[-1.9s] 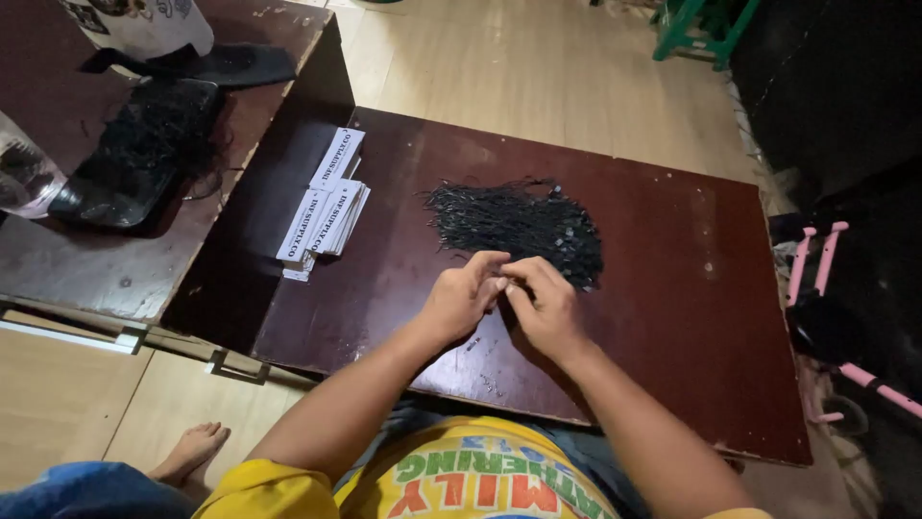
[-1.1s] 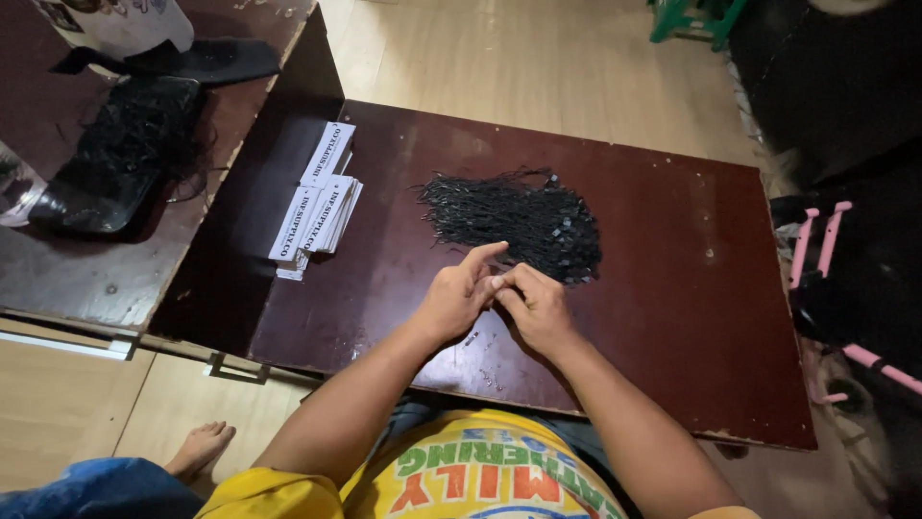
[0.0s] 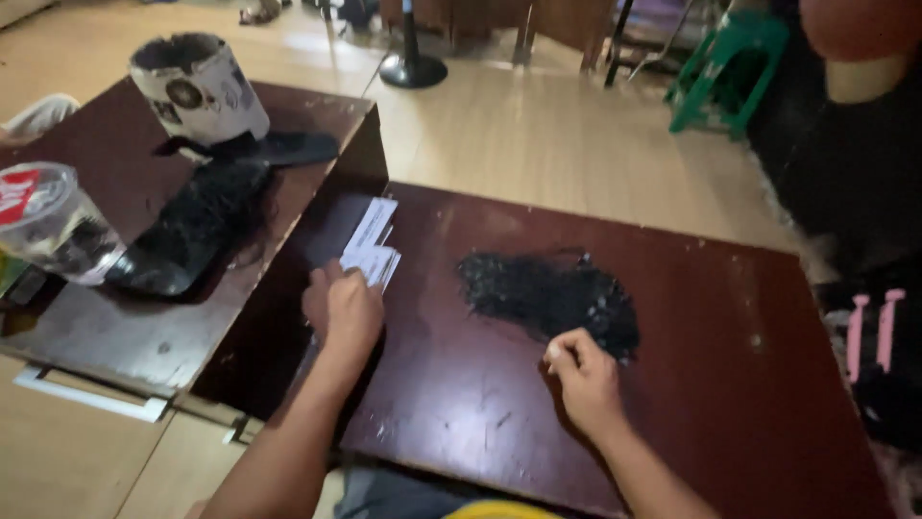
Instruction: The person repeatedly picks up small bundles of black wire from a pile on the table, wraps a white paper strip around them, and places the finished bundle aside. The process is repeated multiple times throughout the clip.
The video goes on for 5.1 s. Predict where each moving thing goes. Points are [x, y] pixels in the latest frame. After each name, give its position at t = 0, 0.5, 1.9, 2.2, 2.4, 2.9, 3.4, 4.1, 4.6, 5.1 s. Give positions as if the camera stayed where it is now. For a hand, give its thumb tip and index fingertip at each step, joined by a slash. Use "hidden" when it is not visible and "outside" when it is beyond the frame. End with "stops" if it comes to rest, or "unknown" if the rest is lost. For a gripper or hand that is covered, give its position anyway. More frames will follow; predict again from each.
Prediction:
white printed paper tag: [373, 265] [373, 265] [373, 265] [373, 265] [373, 265] [369, 257] [496, 324] [527, 363] [549, 380] [520, 427]
thin black string: [524, 342] [518, 341] hidden hidden [522, 341] [518, 341] [524, 346] [542, 359] [553, 359] [531, 368]
left hand: [373, 284]/[358, 290] [362, 293]/[364, 290] [368, 290]/[365, 290] [374, 287]/[365, 284] [368, 287]/[365, 278] [376, 265]/[360, 259] [489, 322]/[486, 296] [530, 362]/[527, 331] [540, 383]/[554, 348] [529, 364]/[530, 370]
right hand: [556, 350]/[552, 358] [551, 351]/[548, 360] [550, 350]/[547, 356] [547, 353]/[544, 358] [550, 353]/[547, 360] [549, 352]/[546, 360] [547, 357]/[545, 365] [552, 356]/[549, 366] [561, 353]/[556, 361] [541, 368]/[542, 377]

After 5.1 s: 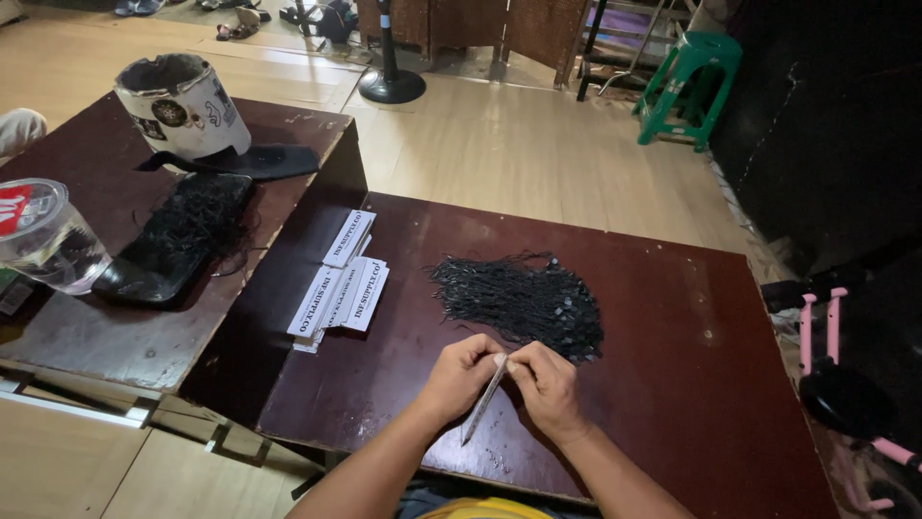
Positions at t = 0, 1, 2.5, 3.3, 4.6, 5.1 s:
white printed paper tag: [484, 399] [489, 390] [515, 347] [533, 355] [637, 269] [673, 253]
thin black string: [503, 362] [501, 365] [519, 311] [522, 319] [609, 298] [662, 286]
left hand: [501, 359]/[503, 364] [505, 361]/[509, 353] [521, 314]/[524, 316] [524, 322]/[526, 323] [485, 296]/[481, 302] [575, 398]/[566, 391]
right hand: [512, 361]/[513, 369] [514, 354]/[515, 363] [535, 316]/[531, 321] [539, 321]/[532, 322] [617, 301]/[619, 303] [669, 289]/[672, 280]

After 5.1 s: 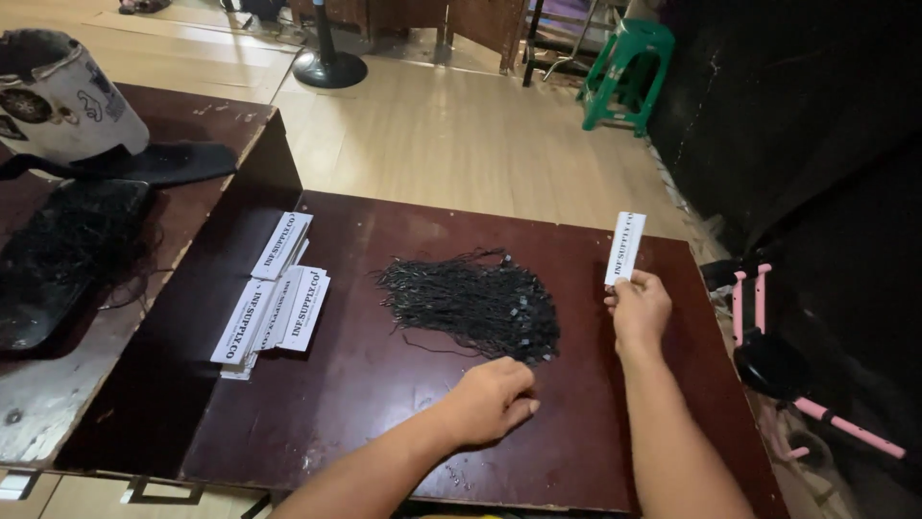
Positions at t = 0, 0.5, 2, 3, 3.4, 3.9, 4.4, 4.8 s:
white printed paper tag: [624, 249] [577, 263] [557, 262] stops
thin black string: [615, 284] [583, 281] [560, 283] stops
left hand: [534, 404]/[525, 398] [529, 393]/[526, 389] [492, 361]/[489, 355] [491, 353]/[487, 351] [493, 357]/[484, 363] [494, 357]/[485, 361] [493, 355]/[482, 361] [494, 363]/[482, 360]
right hand: [620, 283]/[622, 274] [605, 272]/[600, 287] [538, 356]/[531, 351] [570, 306]/[568, 281] [522, 366]/[516, 361] [518, 366]/[515, 365] [515, 367]/[516, 369] [523, 358]/[524, 366]

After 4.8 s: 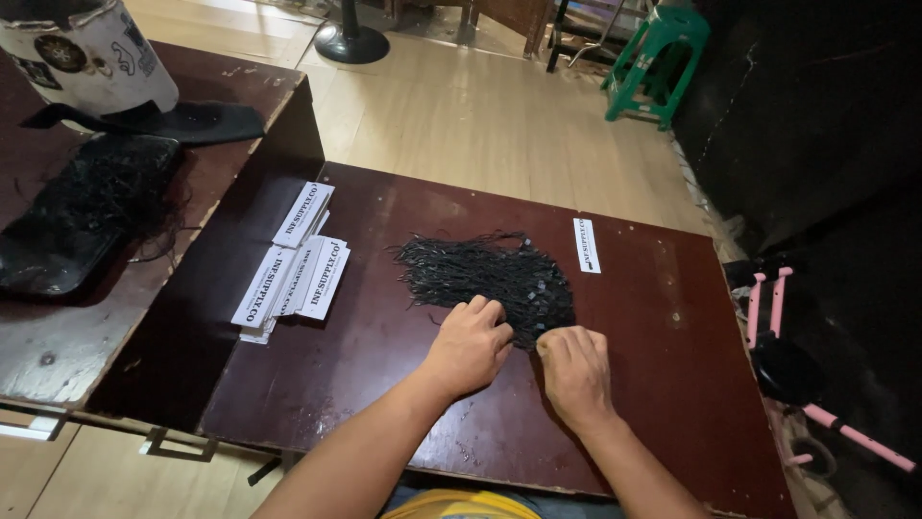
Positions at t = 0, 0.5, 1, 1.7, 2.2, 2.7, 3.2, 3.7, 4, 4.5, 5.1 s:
left hand: [511, 347]/[499, 343] [527, 358]/[519, 347] [501, 311]/[497, 317] [501, 315]/[504, 314] [516, 351]/[505, 347] [509, 337]/[499, 332] [522, 357]/[511, 352] [535, 361]/[523, 357] [506, 339]/[512, 344] [478, 310]/[481, 319] [497, 311]/[497, 295]
right hand: [542, 343]/[542, 351] [536, 347]/[537, 353] [567, 349]/[551, 346] [591, 342]/[577, 336] [552, 357]/[552, 350] [544, 355]/[551, 358] [541, 365]/[547, 366] [542, 358]/[550, 360] [560, 345]/[568, 352] [588, 339]/[591, 343] [578, 344]/[581, 350]

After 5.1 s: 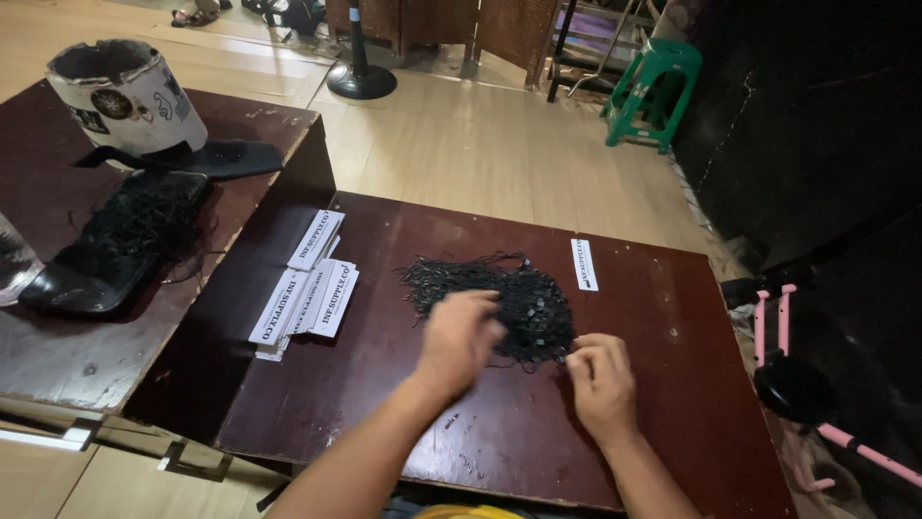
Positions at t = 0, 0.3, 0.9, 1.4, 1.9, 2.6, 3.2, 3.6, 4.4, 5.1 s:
white printed paper tag: [334, 300] [334, 300] [334, 300] [334, 300] [334, 300] [334, 300] [334, 300] [325, 274] [331, 275] [383, 286]
thin black string: [526, 363] [554, 365] [506, 363] [504, 363] [489, 364] [468, 348] stops
left hand: [496, 325]/[496, 310] [544, 365]/[546, 370] [451, 310]/[447, 318] [440, 320]/[441, 325] [457, 333]/[458, 332] [462, 345]/[469, 323] [354, 294]/[322, 291] [324, 292]/[327, 296] [342, 292]/[329, 287] [384, 304]/[381, 278]
right hand: [575, 356]/[578, 362] [571, 358]/[572, 359] [579, 352]/[576, 358] [591, 348]/[597, 340] [548, 356]/[535, 344] [468, 351]/[467, 350] [477, 346]/[476, 354] stops

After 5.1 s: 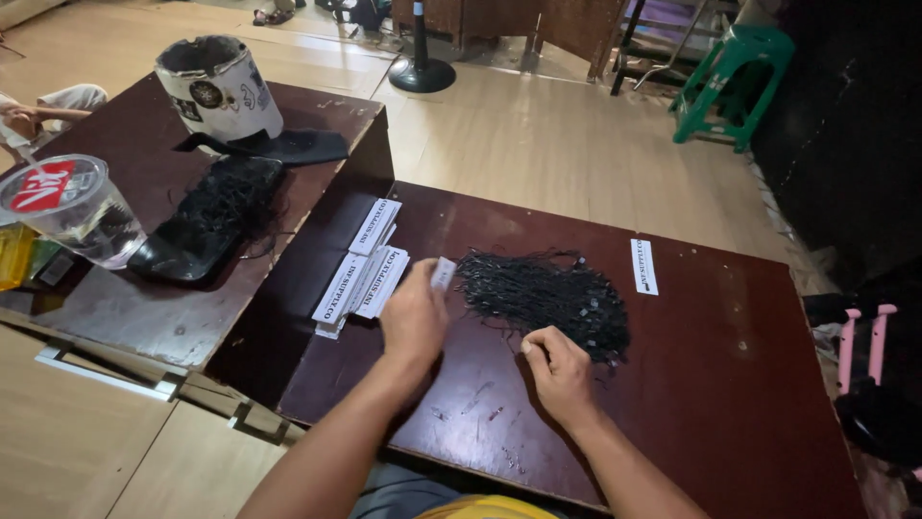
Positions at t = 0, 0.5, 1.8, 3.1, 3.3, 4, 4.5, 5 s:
white printed paper tag: [441, 277] [539, 337] [518, 370] [515, 372] [521, 370] [521, 378] [522, 372] [523, 370]
thin black string: [519, 343] [545, 337] [504, 395] stops
left hand: [437, 295]/[435, 269] [531, 350]/[541, 330] [527, 338]/[532, 336] stops
right hand: [529, 342]/[526, 348] [554, 332]/[552, 333] [541, 339]/[541, 340] [539, 342]/[539, 346] [539, 343]/[540, 347] [540, 342]/[538, 346] [536, 347]/[533, 341] [533, 347]/[536, 343]

